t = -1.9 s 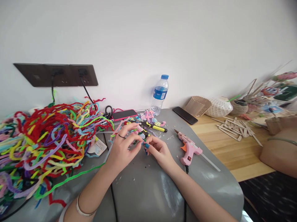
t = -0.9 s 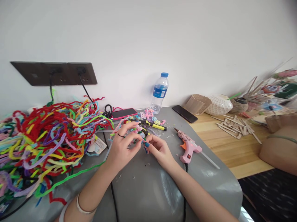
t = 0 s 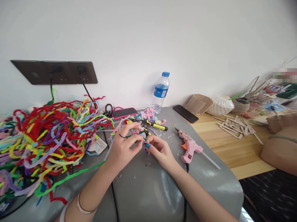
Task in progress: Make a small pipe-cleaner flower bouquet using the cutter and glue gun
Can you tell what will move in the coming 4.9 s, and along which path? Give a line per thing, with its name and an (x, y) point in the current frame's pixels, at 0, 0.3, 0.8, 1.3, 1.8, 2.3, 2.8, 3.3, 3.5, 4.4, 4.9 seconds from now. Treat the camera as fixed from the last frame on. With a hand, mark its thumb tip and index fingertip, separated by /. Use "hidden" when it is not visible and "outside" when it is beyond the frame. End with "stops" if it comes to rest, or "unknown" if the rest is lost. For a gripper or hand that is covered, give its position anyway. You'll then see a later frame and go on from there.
small pipe-cleaner flower bouquet: (143, 136) (144, 134) (143, 137) (143, 134) (144, 131) (143, 132) (137, 132) (138, 142) (139, 147) (139, 153) (139, 152)
pink hot glue gun: (190, 146) (190, 146) (190, 146) (190, 146) (190, 146) (190, 146) (190, 146) (190, 146) (190, 146) (194, 142) (170, 164)
left hand: (138, 139)/(142, 142) (137, 137)/(140, 139) (139, 138)/(142, 141) (134, 135)/(137, 134) (133, 131)/(135, 127) (136, 130)/(138, 130) (133, 132)/(133, 132) (137, 140)/(134, 146) (137, 143)/(135, 150) (137, 149)/(136, 152) (137, 149)/(136, 153)
right hand: (145, 144)/(146, 147) (146, 140)/(147, 144) (144, 144)/(146, 147) (145, 141)/(146, 145) (149, 138)/(148, 140) (148, 138)/(148, 142) (151, 136)/(149, 139) (189, 149)/(196, 164) (187, 151)/(197, 171) (192, 153)/(190, 157) (171, 174)/(166, 185)

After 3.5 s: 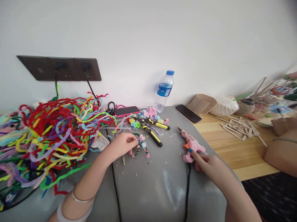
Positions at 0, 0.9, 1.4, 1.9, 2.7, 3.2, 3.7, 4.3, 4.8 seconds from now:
small pipe-cleaner flower bouquet: (141, 145) (141, 151) (141, 150) (141, 150) (141, 150) (141, 150) (141, 144) (137, 134) (137, 132)
pink hot glue gun: (193, 145) (197, 141) (174, 162) (163, 171) (162, 170) (168, 170) (196, 142) (190, 143) (189, 144)
left hand: (140, 141)/(137, 147) (139, 147)/(138, 150) (140, 147)/(138, 150) (140, 147)/(138, 150) (140, 147)/(137, 151) (139, 147)/(137, 151) (139, 143)/(136, 146) (137, 134)/(133, 138) (136, 132)/(133, 136)
right hand: (189, 150)/(198, 170) (194, 152)/(192, 156) (174, 172)/(168, 182) (161, 183)/(168, 200) (160, 183)/(164, 195) (164, 182)/(162, 190) (192, 146)/(192, 145) (186, 156)/(193, 165) (151, 149)/(150, 150)

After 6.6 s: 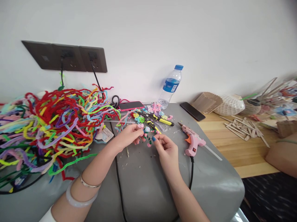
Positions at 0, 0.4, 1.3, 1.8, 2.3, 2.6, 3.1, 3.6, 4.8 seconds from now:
small pipe-cleaner flower bouquet: (146, 132) (145, 131) (147, 131) (148, 131) (148, 132) (148, 132) (145, 135) (145, 147) (141, 121)
left hand: (147, 129)/(143, 135) (145, 129)/(142, 134) (145, 130)/(142, 131) (146, 131)/(143, 134) (145, 132)/(143, 134) (145, 131)/(142, 134) (144, 135)/(141, 140) (141, 138)/(136, 142) (138, 121)/(136, 120)
right hand: (153, 137)/(152, 141) (153, 139)/(152, 142) (152, 139)/(155, 142) (153, 138)/(156, 143) (150, 141)/(158, 147) (151, 141)/(159, 147) (165, 136)/(168, 147) (171, 134)/(171, 146) (171, 134)/(169, 144)

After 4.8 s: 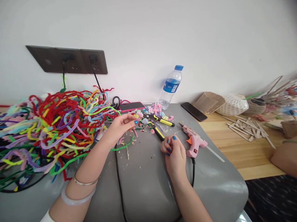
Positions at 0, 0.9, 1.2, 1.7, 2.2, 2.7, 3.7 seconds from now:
small pipe-cleaner flower bouquet: (141, 122) (147, 145) (146, 148) (146, 150) (146, 150) (146, 150) (143, 143)
left hand: (138, 122)/(136, 121) (145, 140)/(143, 141) (145, 142)/(143, 145) (143, 145)/(144, 146) (146, 146)/(143, 147) (145, 146)/(143, 147) (140, 137)/(139, 139)
right hand: (171, 135)/(169, 145) (171, 134)/(168, 144) (171, 134)/(168, 145) (170, 135)/(167, 145) (149, 159)/(147, 162) (147, 158)/(144, 161) (181, 96)/(181, 92)

